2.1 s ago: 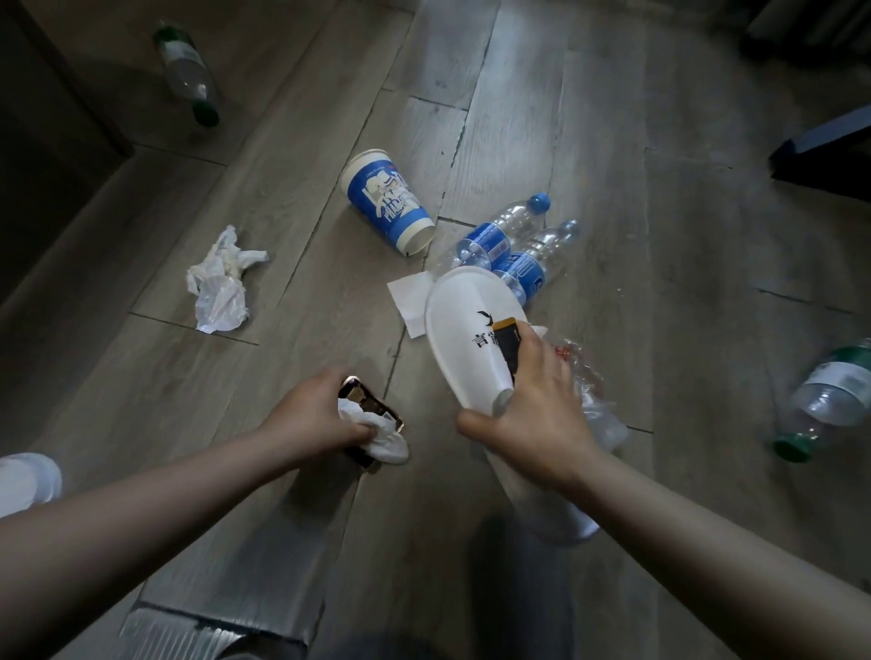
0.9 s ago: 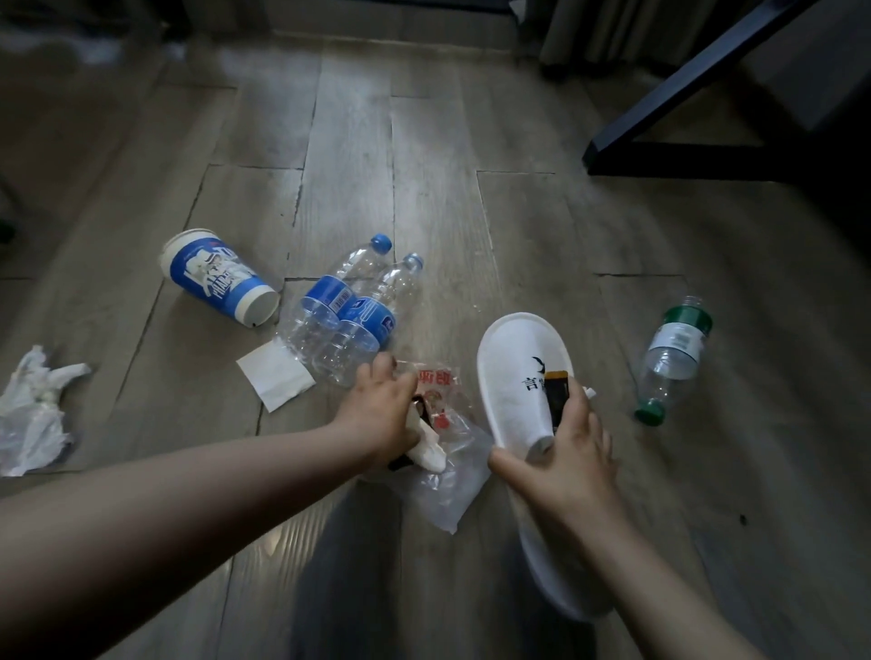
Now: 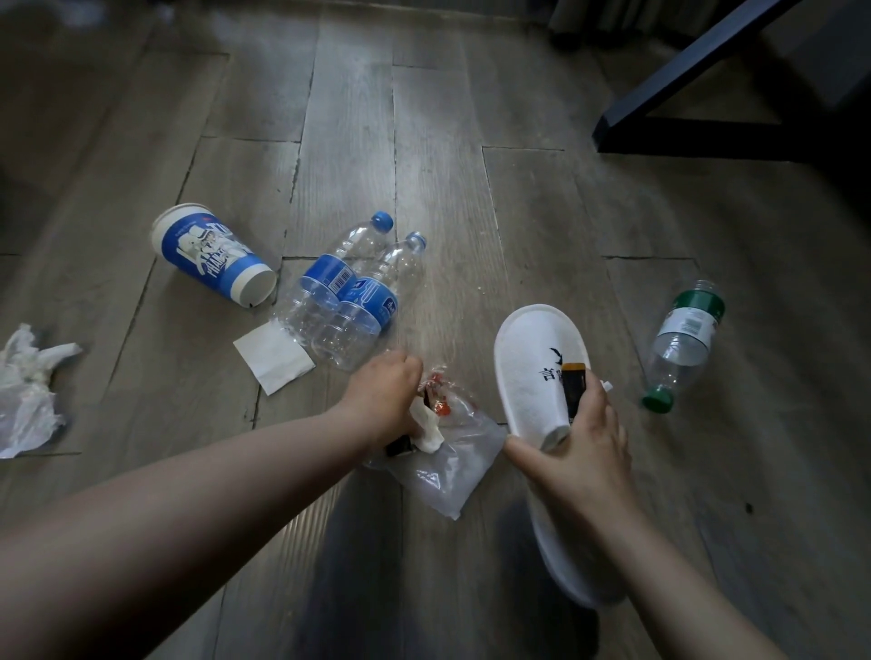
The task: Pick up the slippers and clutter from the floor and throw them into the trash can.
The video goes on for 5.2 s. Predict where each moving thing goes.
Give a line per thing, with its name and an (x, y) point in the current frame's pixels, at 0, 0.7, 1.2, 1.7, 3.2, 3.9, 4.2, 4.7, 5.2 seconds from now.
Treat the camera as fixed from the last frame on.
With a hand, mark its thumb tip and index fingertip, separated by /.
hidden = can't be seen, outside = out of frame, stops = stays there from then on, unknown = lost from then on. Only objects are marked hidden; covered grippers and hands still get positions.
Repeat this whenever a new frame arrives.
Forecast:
white slipper with small black packet: (555, 435) (551, 443) (545, 443) (543, 446) outside hidden hidden hidden hidden
dark wrapper with white tissue: (416, 429) (395, 444) (397, 469) (411, 446) (440, 191) hidden hidden hidden hidden
translucent plastic bag with red print: (442, 449) (431, 448) (443, 454) (444, 450) (582, 11) hidden hidden hidden hidden
left hand: (422, 430)/(414, 378) (406, 431)/(385, 410) (385, 499)/(431, 380) (402, 487)/(419, 394) (454, 263)/(411, 199) unknown
right hand: (499, 440)/(581, 365) (500, 449)/(576, 365) (494, 448)/(569, 365) (496, 450)/(569, 369) (783, 283)/outside unknown

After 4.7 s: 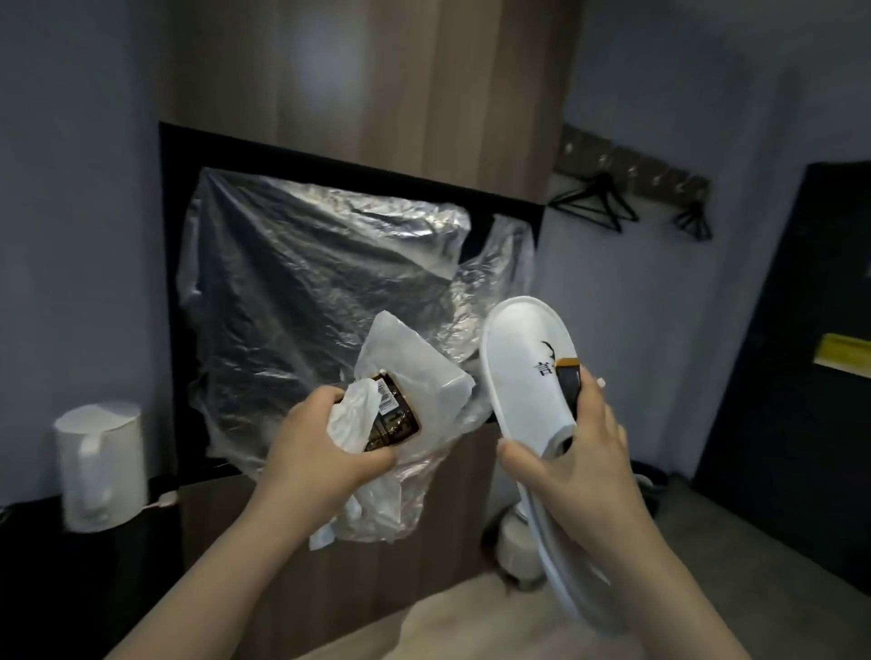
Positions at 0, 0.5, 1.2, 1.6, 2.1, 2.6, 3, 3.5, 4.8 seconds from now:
white slipper with small black packet: (547, 440) (709, 424) (770, 398) (775, 387) (747, 382) (749, 388) (734, 395) (704, 409) (655, 467)
dark wrapper with white tissue: (372, 415) (571, 392) (654, 372) (670, 369) (666, 365) (680, 369) (678, 376) (660, 391) (645, 451)
translucent plastic bag with red print: (414, 385) (602, 378) (675, 364) (688, 362) (680, 361) (690, 366) (684, 374) (665, 392) (648, 456)
left hand: (398, 452)/(365, 418) (585, 415)/(568, 393) (662, 384)/(652, 368) (680, 378)/(669, 364) (674, 373)/(663, 363) (688, 375)/(677, 367) (686, 381)/(674, 375) (667, 395)/(654, 391) (650, 456)/(637, 453)
right hand: (508, 450)/(567, 358) (680, 419)/(724, 373) (745, 389)/(785, 367) (756, 379)/(781, 362) (732, 375)/(756, 362) (737, 379)/(758, 372) (726, 384)/(739, 380) (696, 396)/(704, 397) (670, 463)/(673, 466)

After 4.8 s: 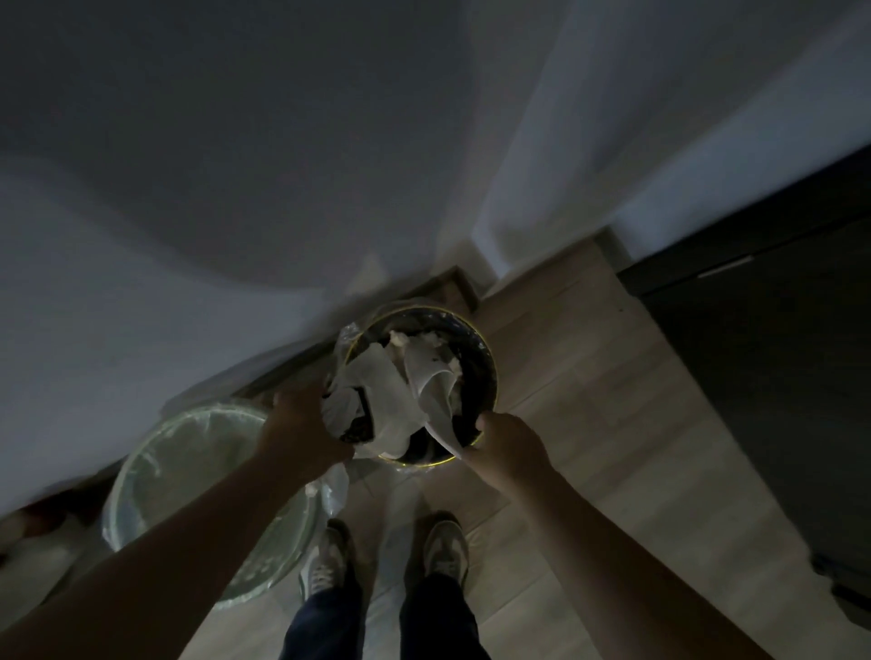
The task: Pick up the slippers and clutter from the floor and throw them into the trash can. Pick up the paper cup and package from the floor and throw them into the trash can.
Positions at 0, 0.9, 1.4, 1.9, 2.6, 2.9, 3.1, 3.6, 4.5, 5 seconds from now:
white slipper with small black packet: (433, 391) (439, 410) (439, 410) (439, 410) hidden hidden hidden hidden hidden hidden
dark wrapper with white tissue: (347, 414) (423, 370) (409, 375) (409, 375) hidden hidden hidden hidden hidden hidden
translucent plastic bag with red print: (381, 401) (411, 382) (396, 398) (396, 398) hidden hidden hidden hidden hidden hidden
left hand: (352, 454)/(328, 401) (415, 392)/(397, 371) (372, 463)/(364, 424) unknown
right hand: (462, 441)/(479, 431) (493, 453)/(504, 434) (486, 498)/(500, 453) unknown

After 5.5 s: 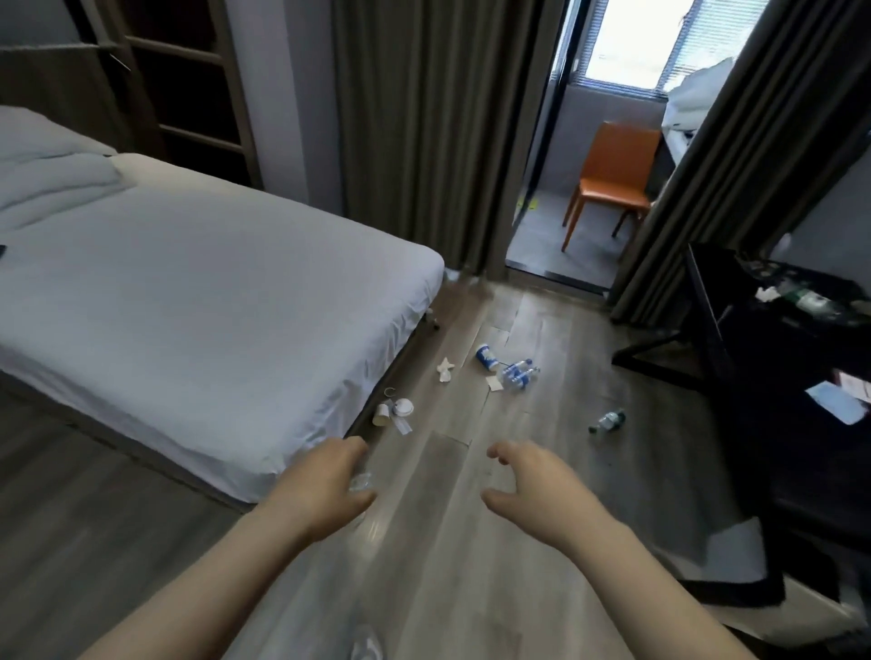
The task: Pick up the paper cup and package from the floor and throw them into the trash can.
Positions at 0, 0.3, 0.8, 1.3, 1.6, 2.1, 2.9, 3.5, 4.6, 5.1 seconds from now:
crumpled clear plastic wrap: (358, 482) (358, 482) (358, 482) (358, 482) (358, 482) (358, 482) (362, 491) (371, 456) (380, 443) (387, 450)
left hand: (375, 485)/(363, 461) (393, 378)/(383, 366) (400, 319)/(391, 314) (435, 312)/(422, 314) (431, 332)/(415, 336) (410, 409)/(396, 414) (382, 476)/(358, 472) (395, 443)/(369, 439) (392, 412)/(374, 414) (392, 427)/(375, 429)
right hand: (484, 486)/(485, 443) (462, 373)/(463, 354) (451, 314)/(448, 305) (466, 294)/(455, 291) (461, 313)/(450, 310) (432, 381)/(422, 378) (417, 438)/(404, 436) (415, 418)/(405, 413) (394, 404)/(387, 391) (397, 397)/(397, 396)

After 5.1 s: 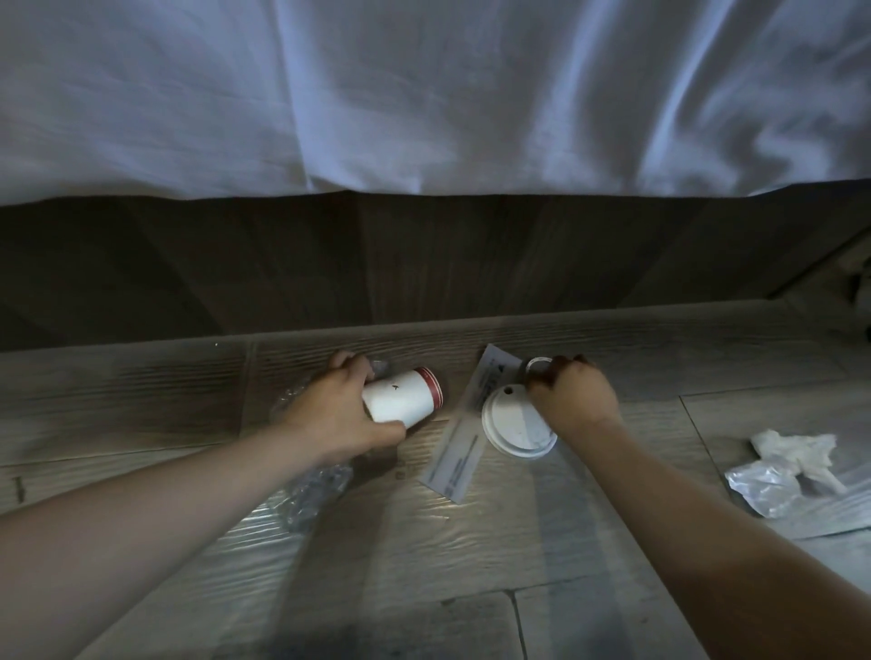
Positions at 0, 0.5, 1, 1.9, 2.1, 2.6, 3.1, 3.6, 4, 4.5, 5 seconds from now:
crumpled clear plastic wrap: (310, 469) (311, 487) (316, 486) (325, 488) (326, 488) (328, 486) (332, 485) (332, 487) (333, 487) (332, 488) (345, 497)
small white plastic ring: (540, 369) hidden hidden hidden hidden hidden hidden (479, 366) (488, 368) (514, 362) (537, 365)
white plastic cup lid: (519, 420) (505, 411) (488, 408) (484, 413) (485, 398) (487, 382) (468, 385) (462, 382) (469, 383) (491, 375) (507, 377)
flat white printed package: (471, 423) (471, 423) (471, 425) (469, 429) (471, 427) (470, 426) (465, 437) (463, 444) (475, 445) (488, 438) (500, 448)
left hand: (405, 428)/(372, 379) (415, 435)/(384, 394) (401, 424)/(375, 389) (403, 425)/(376, 383) (404, 425)/(374, 385) (405, 423)/(374, 381) (408, 422)/(376, 382) (405, 424)/(374, 382) (404, 424)/(374, 381) (403, 425)/(374, 387) (409, 423)/(376, 398)
right hand: (534, 374)/(544, 376) (458, 414)/(530, 354) (446, 425)/(517, 369) (447, 454)/(491, 373) (459, 434)/(497, 364) (461, 418)/(498, 346) (453, 423)/(495, 351) (448, 418)/(484, 358) (458, 416)/(491, 364) (491, 411)/(513, 356) (495, 419)/(522, 349)

